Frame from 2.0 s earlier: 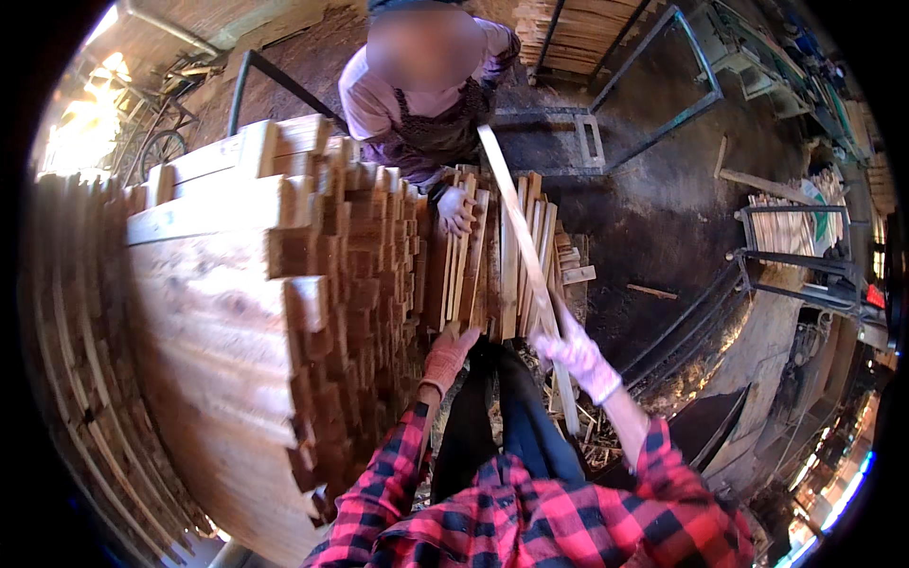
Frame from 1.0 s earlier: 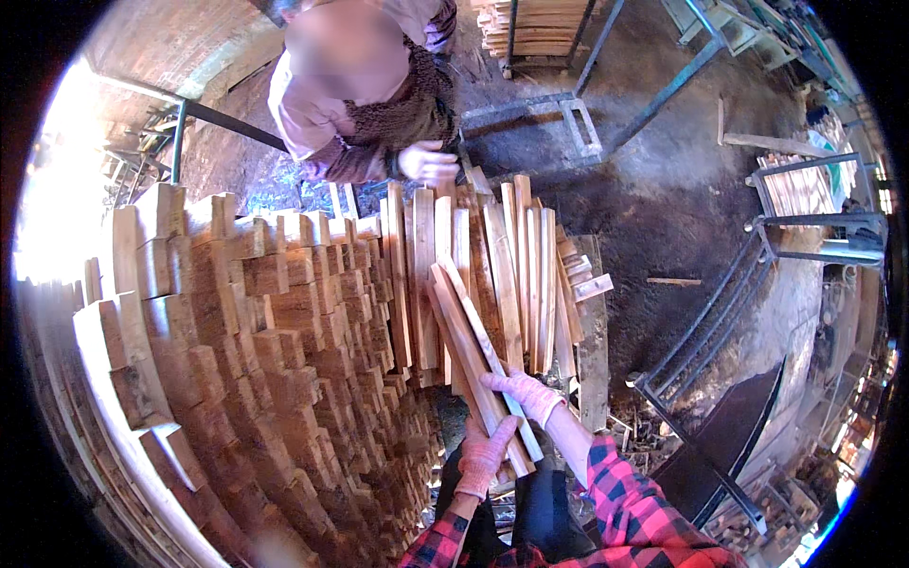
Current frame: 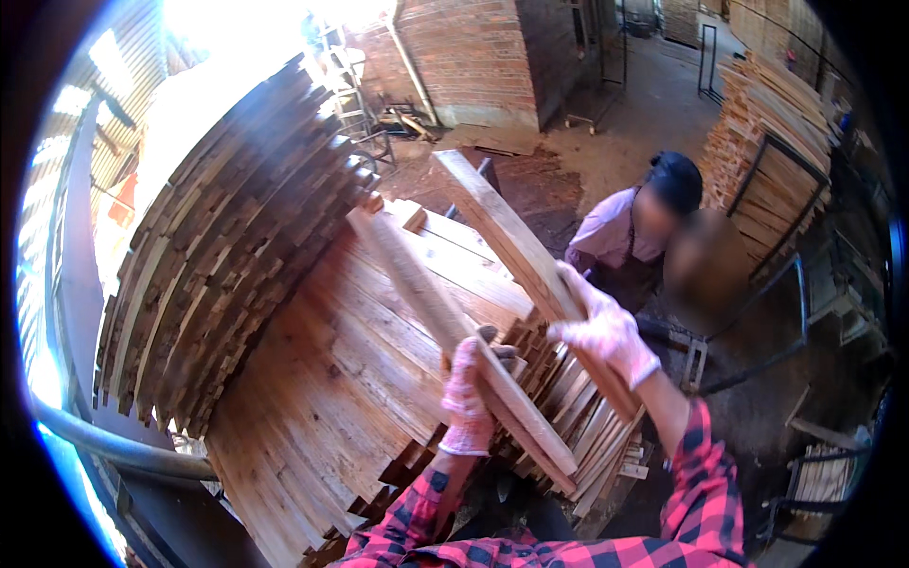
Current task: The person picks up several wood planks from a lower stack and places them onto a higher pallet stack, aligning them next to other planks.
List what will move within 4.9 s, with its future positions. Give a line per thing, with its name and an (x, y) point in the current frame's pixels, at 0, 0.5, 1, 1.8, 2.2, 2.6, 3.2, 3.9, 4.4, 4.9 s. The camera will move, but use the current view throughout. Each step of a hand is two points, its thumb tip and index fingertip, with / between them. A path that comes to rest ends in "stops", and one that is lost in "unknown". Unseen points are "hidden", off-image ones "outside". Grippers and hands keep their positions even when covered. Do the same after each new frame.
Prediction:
single pale wood plank: (528, 270) (476, 251) (467, 250) (467, 250) (467, 250) hidden hidden hidden hidden hidden
small bunch of wood planks: (462, 348) (444, 354) (441, 298) (455, 223) (461, 213) stops
pair of wood planks: hidden hidden hidden hidden hidden (561, 418) (565, 424) (590, 435) (585, 430) (589, 440)
left hand: (470, 341)/(489, 330) (389, 336)/(434, 324) (418, 291)/(441, 288) (460, 342)/(416, 306) (548, 466)/(555, 443) (535, 486)/(512, 460) (539, 469)/(533, 462) (548, 470)/(535, 451) (550, 445)/(541, 427) (554, 456)/(552, 456)
right hand: (555, 334)/(569, 261) (448, 256)/(448, 241) (435, 316)/(428, 266) (440, 221)/(444, 218) (587, 302)/(600, 277) (569, 486)/(576, 484) (544, 452)/(549, 451) (569, 476)/(585, 462) (564, 461)/(577, 452) (563, 473)/(584, 463)

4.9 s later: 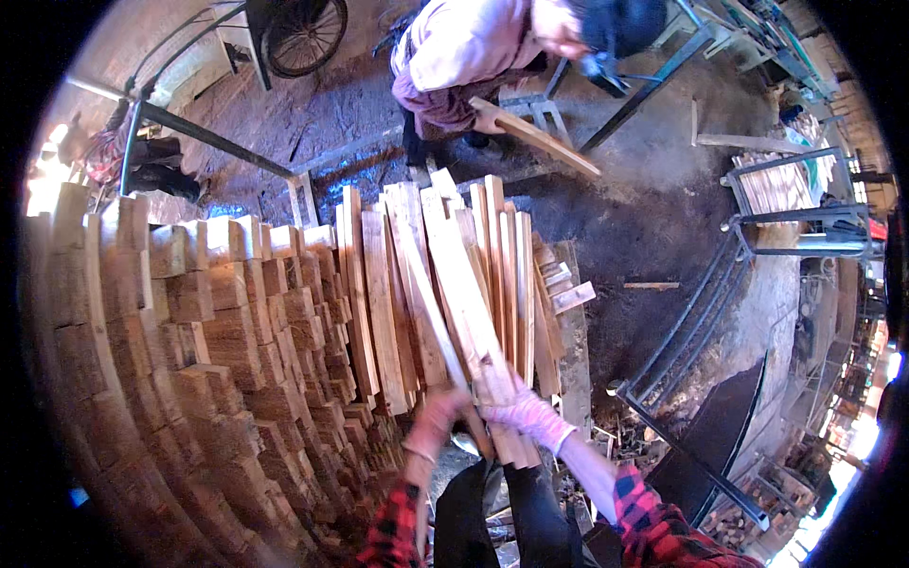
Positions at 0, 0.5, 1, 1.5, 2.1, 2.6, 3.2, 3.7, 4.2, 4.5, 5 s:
pair of wood planks: (438, 319) (425, 423) hidden hidden hidden hidden outside outside outside outside outside
pair of wood planks: (476, 327) (485, 419) hidden hidden hidden (149, 503) hidden (106, 493) hidden hidden hidden
left hand: (446, 385)/(448, 380) (505, 514)/(495, 462) unknown
right hand: (475, 415)/(497, 360) outside/(553, 472) unknown

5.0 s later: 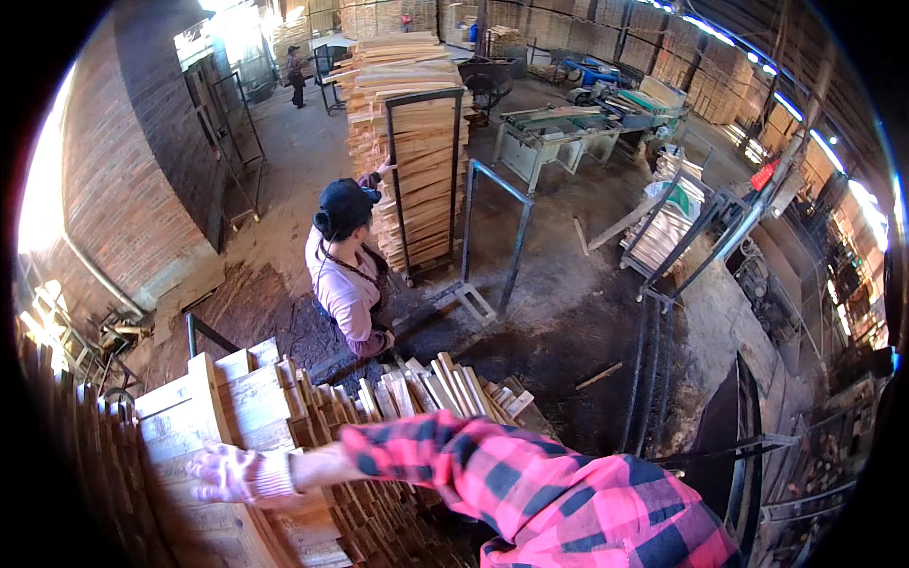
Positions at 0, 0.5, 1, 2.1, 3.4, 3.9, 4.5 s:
pair of narrow wood planks: hidden hidden hidden hidden (452, 452) (458, 457) outside
pair of narrow wood planks: hidden hidden hidden (470, 426) (460, 440) (470, 441) (238, 521)
left hand: outside (483, 534)/(459, 530) (449, 480)/(416, 469) (454, 469)/(433, 465) (496, 480)/(483, 478) (493, 465)/(475, 466) (305, 556)/(287, 528)
right hand: (218, 494)/(202, 473) (463, 383)/(459, 386) (503, 465)/(508, 461) (490, 459)/(490, 447) (474, 461)/(472, 454) (509, 483)/(502, 461) (443, 513)/(367, 461)

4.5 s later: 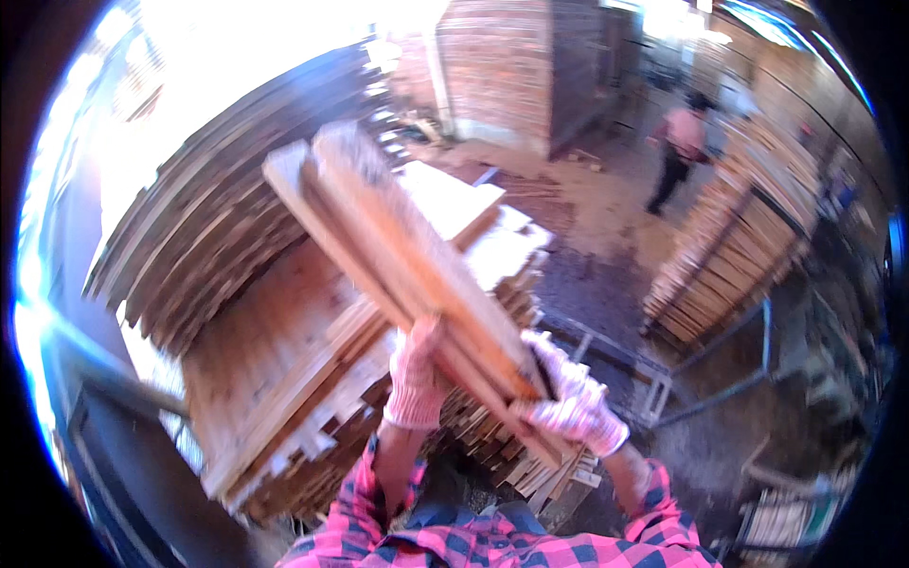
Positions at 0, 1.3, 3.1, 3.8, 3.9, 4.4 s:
pair of narrow wood planks: (384, 291) (192, 247) hidden hidden hidden hidden
pair of narrow wood planks: (426, 263) (302, 172) hidden hidden hidden hidden
left hand: (428, 321)/(436, 305) (206, 269)/(207, 249) (494, 472)/(492, 473) (537, 478)/(523, 465) (543, 486)/(534, 471) (553, 482)/(528, 465)
right hand: (515, 414)/(530, 340) (354, 196)/(342, 164) (574, 451)/(594, 450) (561, 458)/(569, 470) (563, 461)/(566, 472) (564, 470)/(557, 475)

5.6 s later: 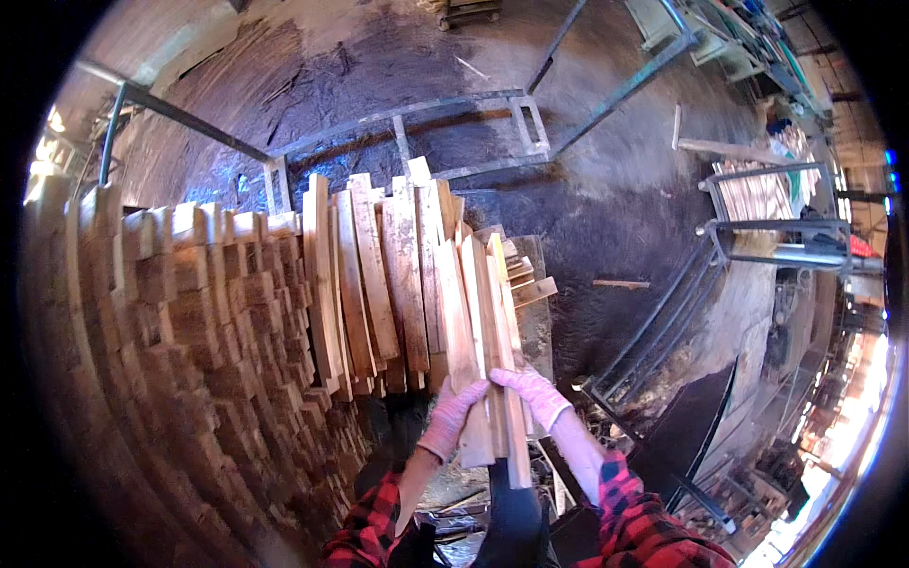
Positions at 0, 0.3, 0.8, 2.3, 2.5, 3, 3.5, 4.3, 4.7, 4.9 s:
bundle of wood planks: (483, 355) (512, 420) (462, 383) hidden hidden hidden hidden hidden hidden outside
left hand: (485, 387)/(476, 372) (528, 458)/(513, 436) (446, 383)/(468, 374) unknown
right hand: (494, 376)/(496, 361) (536, 441)/(530, 407) (461, 367)/(460, 362) unknown

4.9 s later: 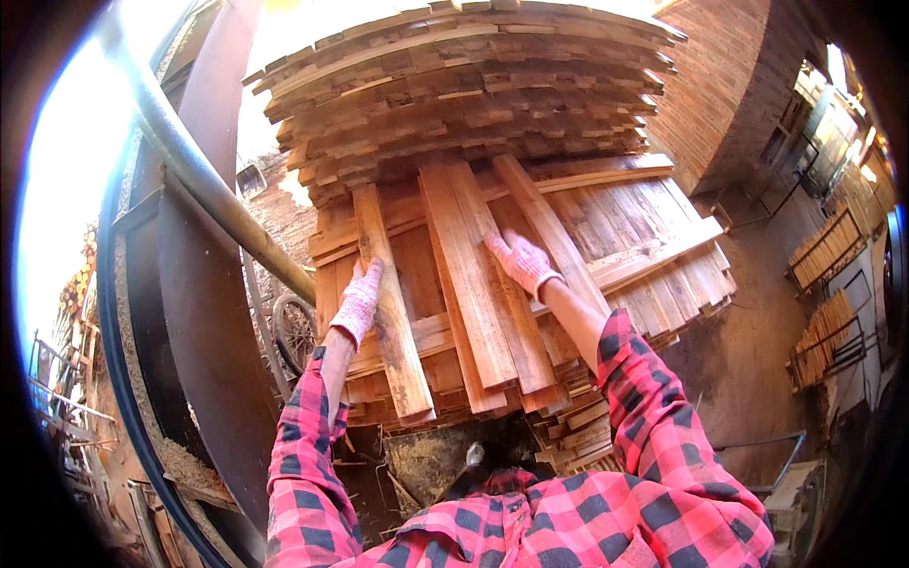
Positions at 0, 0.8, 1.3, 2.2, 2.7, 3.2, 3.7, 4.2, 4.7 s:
bundle of wood planks: (480, 284) (430, 289) (348, 286) (358, 299) (437, 284) hidden hidden hidden hidden
flat wood plank: (389, 302) (399, 300) (324, 297) (313, 292) hidden hidden hidden hidden hidden
left hand: (380, 258)/(366, 258) (384, 256)/(370, 257) (319, 263)/(321, 257) (335, 390)/(319, 349) (454, 345)/(454, 310) (563, 322)/(572, 295) (549, 452)/(540, 452) (583, 453)/(576, 435) (586, 450)/(579, 443)
right hand: (488, 235)/(506, 225) (445, 250)/(444, 239) (369, 249)/(374, 250) (476, 338)/(460, 306) (484, 336)/(490, 302) (561, 364)/(570, 336) (582, 467)/(590, 471) (604, 450)/(599, 459) (592, 457)/(584, 465)

